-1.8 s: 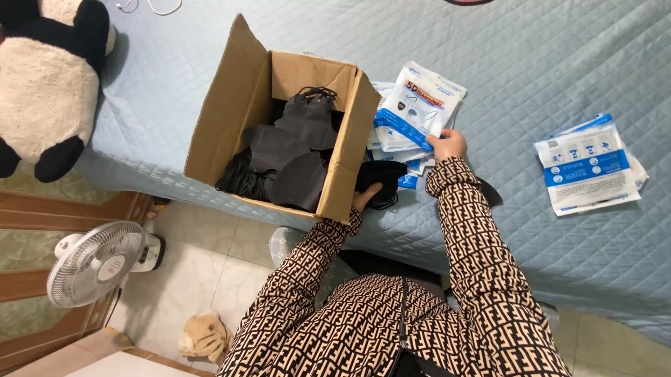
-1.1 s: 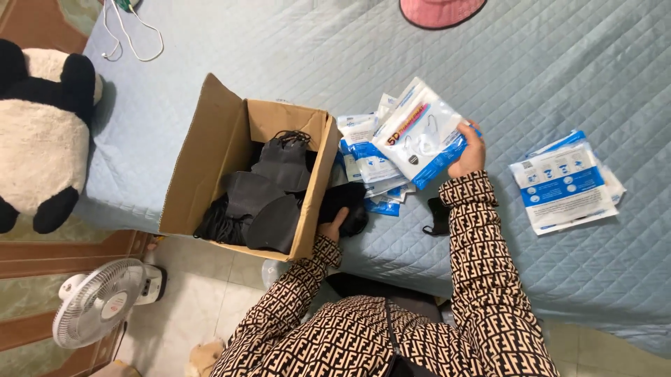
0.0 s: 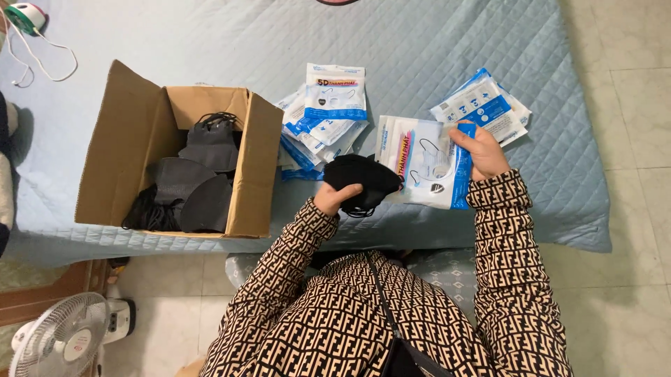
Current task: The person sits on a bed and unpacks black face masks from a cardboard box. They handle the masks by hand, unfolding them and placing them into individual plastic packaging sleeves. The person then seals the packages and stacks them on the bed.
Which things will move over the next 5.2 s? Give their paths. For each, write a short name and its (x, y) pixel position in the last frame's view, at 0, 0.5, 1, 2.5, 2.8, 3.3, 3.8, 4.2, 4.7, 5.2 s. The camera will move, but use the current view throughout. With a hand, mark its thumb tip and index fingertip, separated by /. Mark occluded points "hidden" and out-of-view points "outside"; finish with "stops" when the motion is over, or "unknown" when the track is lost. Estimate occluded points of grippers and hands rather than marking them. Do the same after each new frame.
white and blue plastic mask sleeve: (424, 162) (426, 180) (413, 159) (375, 172) (380, 162) (357, 182) (385, 173) (390, 174) (404, 179) (424, 162)
small stack of black masks: (362, 180) (380, 180) (384, 187) (378, 207) (372, 206) (379, 217) (389, 229) (389, 239) (390, 247) (385, 212)
left hand: (365, 190)/(356, 163) (383, 180)/(380, 169) (385, 191)/(381, 174) (385, 211)/(379, 187) (377, 207)/(376, 189) (382, 221)/(385, 215) (389, 234)/(399, 209) (388, 244)/(397, 235) (390, 251)/(400, 243) (374, 219)/(381, 213)
right hand: (447, 126)/(451, 127) (443, 169)/(448, 156) (415, 201)/(413, 193) (400, 216)/(399, 198) (404, 205)/(402, 190) (394, 211)/(391, 206) (412, 195)/(403, 198) (414, 198)/(411, 198) (408, 208)/(417, 196) (420, 205)/(419, 188)

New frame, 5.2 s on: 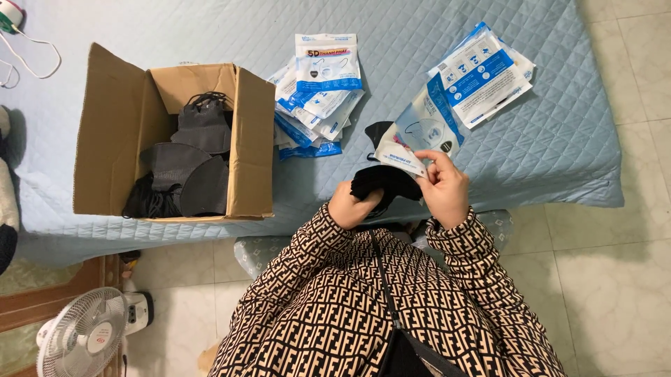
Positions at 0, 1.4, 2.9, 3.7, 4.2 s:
white and blue plastic mask sleeve: (421, 128) (409, 133) (385, 150) (387, 137) (389, 170)
left hand: (375, 191)/(381, 185) (381, 190)/(373, 163) (358, 182)/(358, 168) (350, 184)/(348, 176) (362, 179)/(363, 174)
right hand: (420, 173)/(418, 155) (387, 176)/(387, 154) (381, 178)/(378, 174) (412, 156)/(412, 166) (436, 158)/(423, 178)

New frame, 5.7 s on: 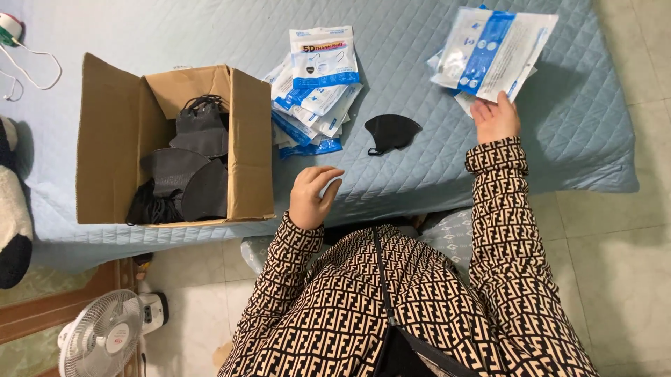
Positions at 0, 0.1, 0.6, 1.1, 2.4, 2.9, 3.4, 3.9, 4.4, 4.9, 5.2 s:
single black face mask: (393, 131) (393, 131) (393, 131) (395, 133) (407, 142) hidden hidden hidden hidden hidden hidden
thick bundle of black masks: (200, 129) (200, 129) (200, 129) (202, 132) (207, 100) (395, 161) (414, 163) (410, 167) (404, 180) (397, 178) (398, 179)
left hand: (339, 178)/(342, 170) (339, 180)/(343, 173) (362, 188)/(362, 179) (218, 128)/(206, 107) (208, 104)/(186, 90) (397, 171)/(398, 171) (371, 172)/(392, 155) (381, 170)/(371, 145) (380, 176)/(375, 156) (373, 181)/(365, 161) (361, 188)/(356, 175)
right hand: (503, 87)/(502, 90) (494, 101)/(492, 104) (402, 138)/(424, 114) (413, 138)/(419, 136) (424, 134)/(425, 128) (424, 144)/(393, 143) (430, 159)/(418, 144) (426, 170)/(416, 156) (401, 167)/(383, 159) (400, 173)/(377, 169) (406, 179)/(382, 184)

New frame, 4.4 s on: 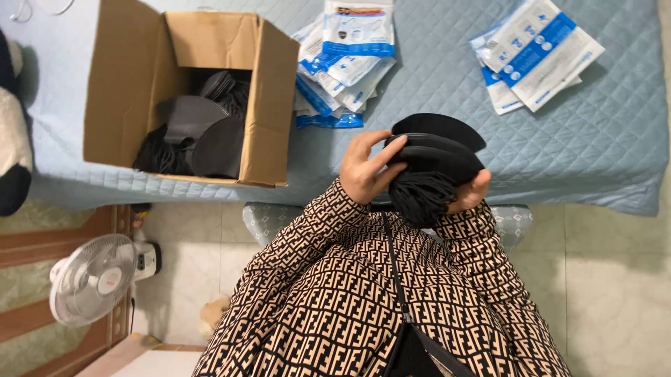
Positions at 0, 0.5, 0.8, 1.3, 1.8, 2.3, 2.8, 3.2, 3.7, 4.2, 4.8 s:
thick bundle of black masks: (433, 168) (428, 164) (427, 165) (421, 166) (447, 153) (483, 155) (445, 167) (444, 167) (442, 168) (449, 154) (466, 157)
single black face mask: hidden hidden hidden hidden (378, 108) (388, 135) (389, 125) (389, 125) (389, 125) (389, 125) hidden
single black face mask: hidden hidden hidden hidden hidden hidden hidden hidden hidden (414, 158) (382, 134)
left hand: (404, 160)/(404, 138) (397, 164)/(394, 142) (384, 169)/(381, 154) (388, 158)/(389, 144) (359, 143)/(348, 145) (369, 141)/(351, 118) (408, 158)/(411, 133) (405, 151)/(405, 133) (403, 152)/(405, 138) (385, 158)/(377, 155) (369, 139)/(351, 116)
right hand: (427, 153)/(411, 142) (426, 159)/(404, 152) (430, 167)/(405, 168) (436, 163)/(406, 174) (472, 158)/(436, 159) (496, 169)/(469, 163) (459, 181)/(446, 171) (453, 189)/(452, 173) (447, 180)/(450, 161) (467, 162)/(450, 155) (479, 177)/(464, 175)

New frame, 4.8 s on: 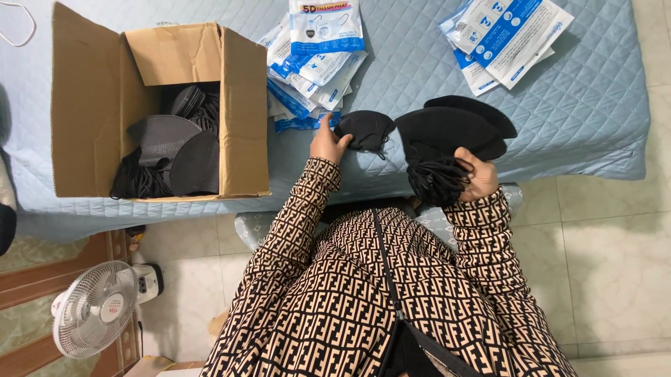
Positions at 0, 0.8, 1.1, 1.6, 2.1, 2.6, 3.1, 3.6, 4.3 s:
thick bundle of black masks: (451, 141) (422, 155) (420, 156) (419, 157) (418, 158) (418, 158) (418, 157) (420, 156) (412, 162)
left hand: (350, 136)/(329, 114) (387, 145)/(391, 137) (390, 145)/(383, 125) (387, 144)/(382, 127) (384, 147)/(389, 141) (384, 150)/(388, 140) (383, 149)/(389, 138) (373, 156)/(390, 141) (394, 154)/(396, 137)
right hand: (466, 160)/(451, 159) (429, 163)/(429, 148) (429, 162)/(429, 148) (424, 162)/(423, 149) (425, 161)/(425, 148) (421, 161)/(423, 147) (445, 153)/(427, 139) (434, 152)/(430, 137) (419, 156)/(416, 144)

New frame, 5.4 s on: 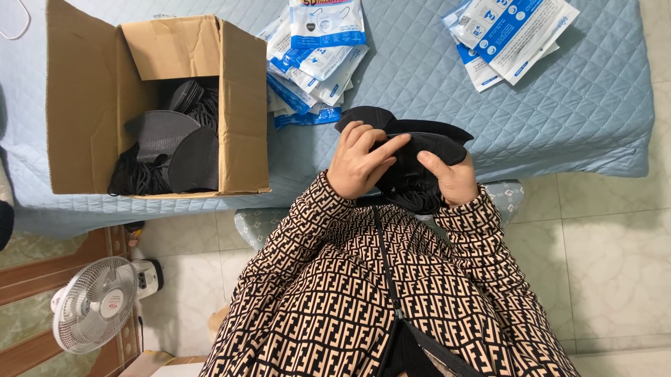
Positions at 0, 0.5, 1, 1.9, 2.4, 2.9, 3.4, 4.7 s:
thick bundle of black masks: (419, 162) (419, 164) (419, 168) (469, 140) (451, 147) (441, 148) (456, 144) (425, 141)
single black face mask: hidden hidden hidden (369, 131) (375, 128) (361, 116) hidden hidden
left hand: (395, 154)/(405, 135) (397, 157)/(410, 142) (403, 162)/(408, 150) (369, 125)/(370, 107) (374, 126)/(374, 98) (410, 139)/(411, 118) (358, 113)/(362, 105) (399, 137)/(390, 127)
right hand: (415, 151)/(413, 142) (412, 151)/(409, 142) (415, 156)/(417, 151) (482, 126)/(496, 117) (464, 135)/(473, 122) (444, 134)/(447, 124) (473, 130)/(480, 116) (439, 126)/(434, 117)

